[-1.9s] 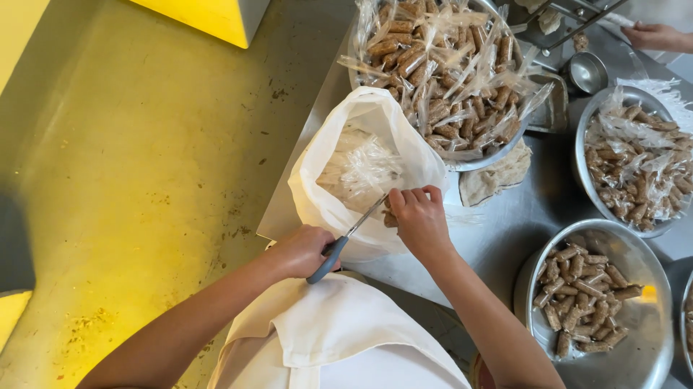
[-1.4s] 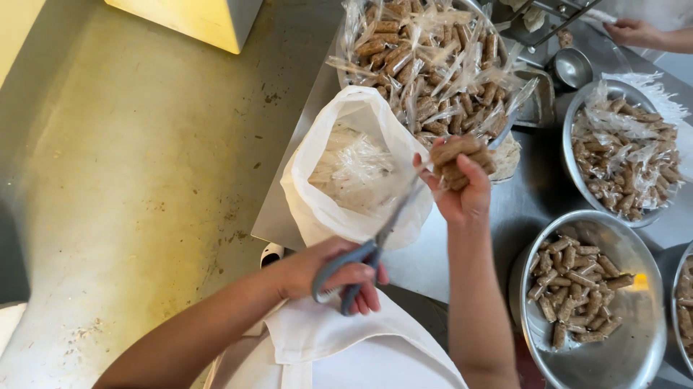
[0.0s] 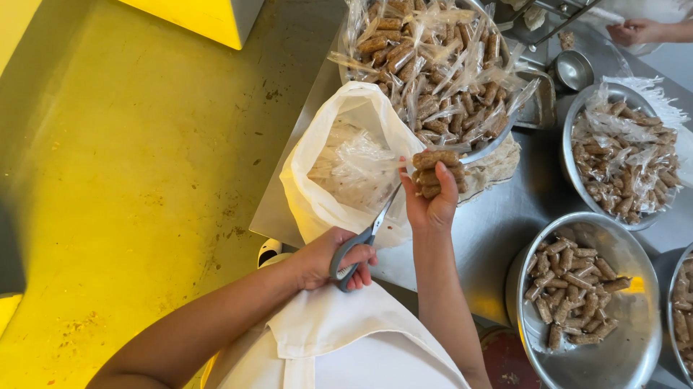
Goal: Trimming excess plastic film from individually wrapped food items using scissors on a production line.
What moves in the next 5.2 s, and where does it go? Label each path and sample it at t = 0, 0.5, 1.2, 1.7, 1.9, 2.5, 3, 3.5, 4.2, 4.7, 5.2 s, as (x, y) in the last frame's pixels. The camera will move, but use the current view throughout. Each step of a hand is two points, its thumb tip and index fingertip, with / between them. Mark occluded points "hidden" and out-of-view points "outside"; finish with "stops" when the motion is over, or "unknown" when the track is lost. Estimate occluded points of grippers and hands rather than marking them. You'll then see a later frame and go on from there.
grey-handled scissors: (369, 233) (372, 235) (367, 231) (363, 231) (365, 228) (346, 218) (347, 211) (336, 202) (340, 193) (351, 183) (362, 173)
bunch of wrapped brown sausages: (437, 173) (430, 182) (432, 185) (426, 185) (423, 185) (612, 243) hidden hidden hidden hidden hidden
bunch of wrapped brown sausages: hidden hidden hidden hidden hidden hidden hidden hidden (513, 25) (484, 40) (481, 30)
left hand: (374, 251)/(373, 264) (378, 258)/(375, 267) (373, 251)/(371, 260) (368, 254)/(367, 262) (368, 249)/(368, 259) (351, 236)/(354, 247) (356, 229)/(357, 238) (347, 215)/(350, 220) (352, 204)/(356, 211) unknown
right hand: (440, 163)/(444, 161) (427, 164)/(431, 168) (439, 168)/(437, 174) (422, 172)/(431, 178) (421, 171)/(424, 177) (590, 216)/(640, 266) (421, 116)/(409, 98) (460, 115)/(449, 99) (494, 53)/(505, 44) (475, 47)/(493, 43) (471, 44)/(483, 27)

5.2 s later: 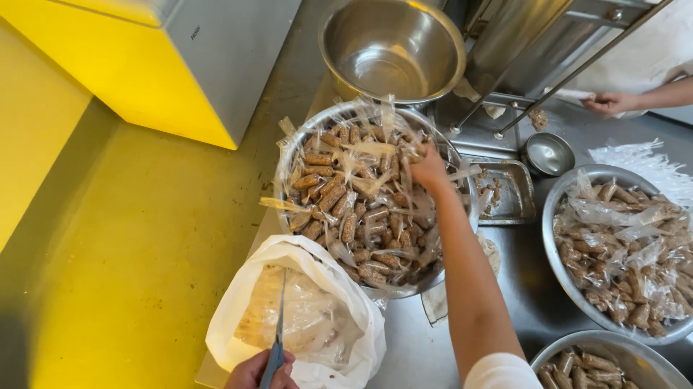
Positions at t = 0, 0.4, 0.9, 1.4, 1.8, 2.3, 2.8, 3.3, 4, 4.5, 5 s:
grey-handled scissors: (277, 346) (301, 369) outside outside outside outside outside outside outside outside outside
bunch of wrapped brown sausages: (417, 152) (384, 281) (335, 348) (329, 348) (334, 348) (328, 353) (332, 339) (325, 339) (317, 350) (368, 318) (376, 315)
left hand: (290, 360)/(296, 360) outside outside outside outside outside outside outside outside outside outside
right hand: (407, 169)/(421, 148) (369, 298)/(375, 265) (326, 379)/(322, 328) (325, 382)/(322, 331) (327, 385)/(327, 333) outside/(323, 339) (324, 377)/(327, 324) (312, 376)/(321, 327) (315, 380)/(322, 342) (368, 309)/(373, 295) (374, 310)/(384, 295)

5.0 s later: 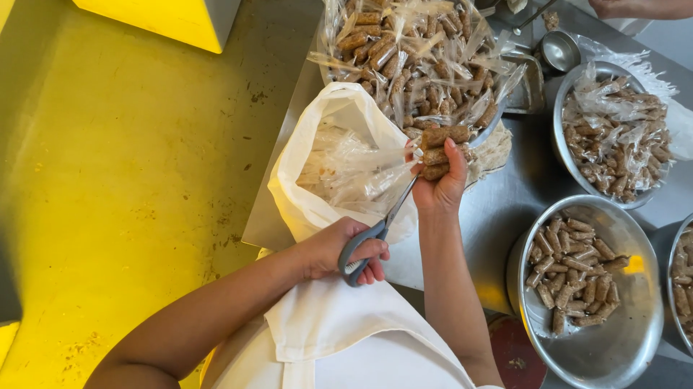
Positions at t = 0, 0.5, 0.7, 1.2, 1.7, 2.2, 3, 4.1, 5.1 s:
grey-handled scissors: (380, 228) (378, 220) (377, 232) (378, 221) (376, 222) (381, 224) (346, 93) (252, 149) (303, 184)
bunch of wrapped brown sausages: (441, 151) (432, 160) (436, 162) (437, 166) (439, 172) (445, 192) hidden hidden hidden
left hand: (388, 249)/(385, 262) (386, 241)/(382, 251) (387, 253)/(383, 263) (386, 240)/(383, 252) (382, 240)/(380, 253) (386, 235)/(383, 252) (338, 111)/(339, 72) (275, 164)/(249, 137) (310, 202)/(294, 172)
right hand: (445, 141)/(446, 136) (435, 147)/(438, 144) (438, 149)/(442, 147) (438, 151)/(444, 152) (444, 158)/(449, 159) (438, 182)/(459, 184) (407, 156)/(412, 140) (437, 114)/(440, 107) (454, 86)/(480, 73)

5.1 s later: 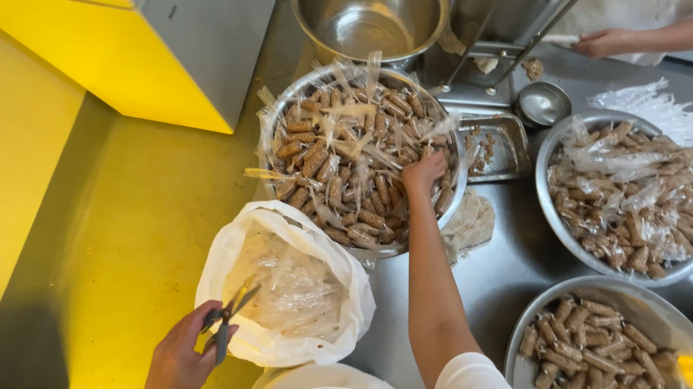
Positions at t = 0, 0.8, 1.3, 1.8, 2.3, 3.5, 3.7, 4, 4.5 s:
grey-handled scissors: (225, 314) (231, 313) (238, 300) (230, 300) (243, 288) (246, 373) (251, 369) (249, 369) (238, 373)
bunch of wrapped brown sausages: hidden hidden (467, 102) (417, 98) (397, 109) (319, 291) (317, 292) (319, 298) (312, 309)
left hand: (232, 333)/(215, 304) (231, 332)/(218, 301) (227, 321)/(224, 286) (214, 322)/(217, 283) (244, 304)/(235, 278) outside outside/(248, 385) outside outside
right hand: (411, 170)/(440, 154) (430, 153)/(432, 135) (448, 106)/(454, 98) (411, 109)/(420, 95) (399, 124)/(404, 102) (318, 301)/(310, 279) (318, 291)/(313, 279) (327, 291)/(317, 282) (317, 294)/(308, 290)

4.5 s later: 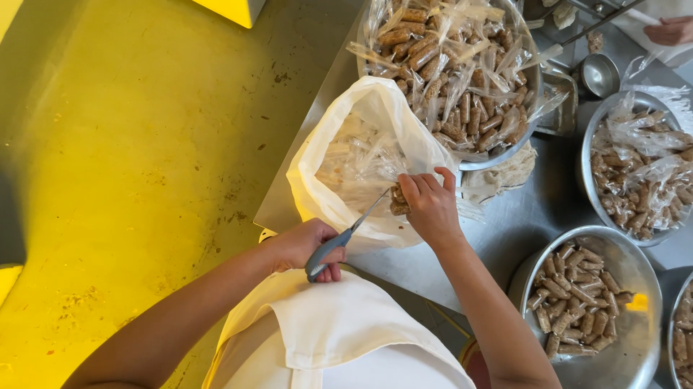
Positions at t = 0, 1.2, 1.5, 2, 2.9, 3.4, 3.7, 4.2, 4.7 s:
grey-handled scissors: (345, 236) (339, 234) (369, 224) (398, 237) (385, 235) (381, 234) (380, 226) (378, 237) (348, 241)
bunch of wrapped brown sausages: (400, 200) (387, 208) (474, 153) (459, 157) (454, 171) (456, 175) (448, 179) (446, 188) (434, 198)
left hand: (347, 261)/(343, 266) (341, 257)/(337, 260) (374, 257)/(378, 264) (403, 261)/(400, 272) (391, 256)/(389, 267) (390, 256)/(387, 267) (387, 249)/(384, 260) (386, 261)/(381, 269) (347, 266)/(338, 255)
right hand: (405, 188)/(402, 181) (401, 202)/(396, 196) (455, 153)/(461, 147) (461, 150)/(455, 149) (458, 159)/(450, 157) (453, 164)/(458, 162) (445, 168)/(453, 166) (445, 180)/(453, 175) (421, 200)/(428, 185)

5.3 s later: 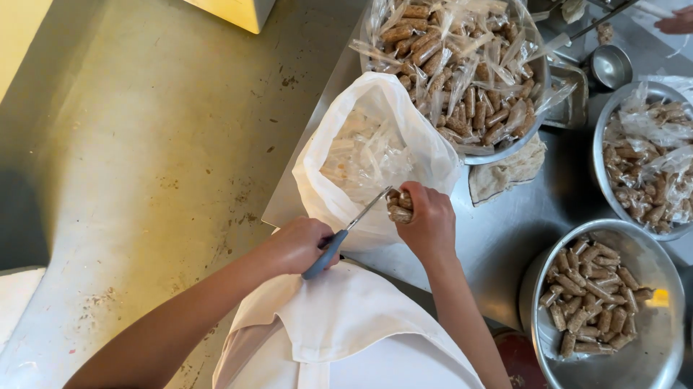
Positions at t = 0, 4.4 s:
grey-handled scissors: (340, 237) (354, 221)
left hand: (336, 260)/(329, 258) (369, 231)/(359, 230)
right hand: (405, 206)/(403, 193) (523, 32)/(535, 24)

